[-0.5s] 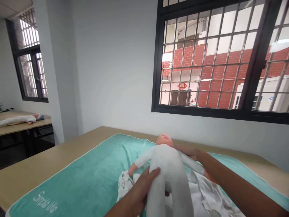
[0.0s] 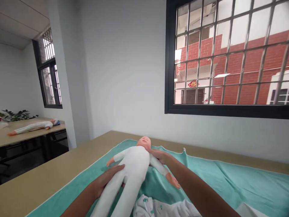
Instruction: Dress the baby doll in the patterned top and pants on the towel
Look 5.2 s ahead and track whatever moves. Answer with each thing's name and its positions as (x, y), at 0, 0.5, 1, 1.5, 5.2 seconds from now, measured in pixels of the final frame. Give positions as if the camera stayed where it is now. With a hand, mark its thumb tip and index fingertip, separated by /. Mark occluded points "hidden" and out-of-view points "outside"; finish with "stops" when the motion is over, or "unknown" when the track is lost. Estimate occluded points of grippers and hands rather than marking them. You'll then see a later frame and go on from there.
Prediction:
baby doll: (135, 164) (132, 172) stops
white baby pants with teal print: (144, 207) (144, 207) outside outside hidden
white baby shirt: (176, 210) (176, 210) outside outside hidden
left hand: (124, 162)/(129, 164) (114, 175)/(113, 173) outside outside unknown

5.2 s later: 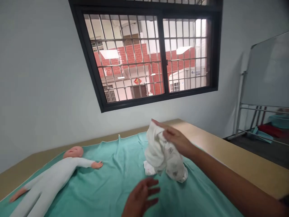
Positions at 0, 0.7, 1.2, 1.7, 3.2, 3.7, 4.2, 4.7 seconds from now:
patterned long-sleeved baby top: (163, 151) (109, 209) (106, 183) (142, 204) (125, 172) (127, 172) (123, 170) (128, 173)
left hand: (149, 184)/(156, 182) (82, 199)/(93, 171) (22, 204)/(13, 187) unknown
right hand: (165, 132)/(158, 131) (127, 201)/(125, 186) (155, 150)/(149, 148) (134, 170)/(131, 173) (135, 147)/(136, 149) (147, 146)/(147, 146) (145, 157)/(148, 157) (154, 158)/(152, 155)

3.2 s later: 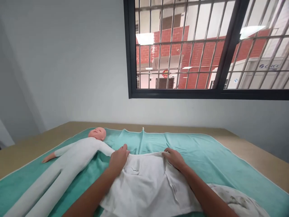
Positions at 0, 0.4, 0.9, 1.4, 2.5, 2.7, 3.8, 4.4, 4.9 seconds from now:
baby doll: (76, 156) (76, 156) (76, 156) (76, 156) (75, 161) (81, 156) (158, 185) (160, 177) (165, 174)
patterned long-sleeved baby top: (149, 184) (154, 188) (149, 184) (158, 194) (154, 178) (154, 178) hidden (129, 196) (129, 188)
left hand: (129, 153)/(127, 153) (137, 166)/(140, 166) outside outside (61, 162)/(69, 165) (64, 157)/(74, 154) unknown
right hand: (164, 154)/(165, 155) (183, 159)/(182, 159) (184, 177)/(187, 178) (198, 185)/(193, 178) unknown

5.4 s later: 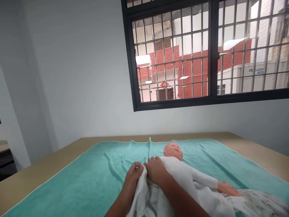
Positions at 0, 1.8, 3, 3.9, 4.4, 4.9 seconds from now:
baby doll: (177, 175) (169, 187) (157, 177) (153, 173) (155, 173) hidden
patterned long-sleeved baby top: (147, 194) (157, 198) hidden (179, 190) (154, 175) (157, 183)
left hand: (144, 165)/(141, 168) (159, 168)/(160, 168) (186, 181)/(189, 171) (179, 170)/(182, 170) (185, 171)/(184, 166) unknown
right hand: (147, 171)/(147, 169) (173, 188)/(179, 171) unknown

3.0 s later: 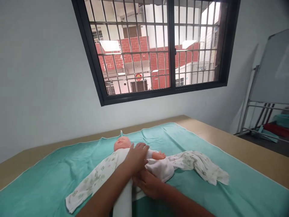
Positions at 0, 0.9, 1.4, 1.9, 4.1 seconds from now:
baby doll: (121, 166) (119, 163) (123, 163) hidden (121, 176)
patterned long-sleeved baby top: hidden (142, 169) (120, 165) (121, 171) (120, 177)
baby pants with pale green pattern: (201, 165) (201, 165) (201, 165) (201, 165) outside
left hand: (146, 161)/(149, 152) (142, 153)/(145, 152) (148, 153)/(148, 149) unknown

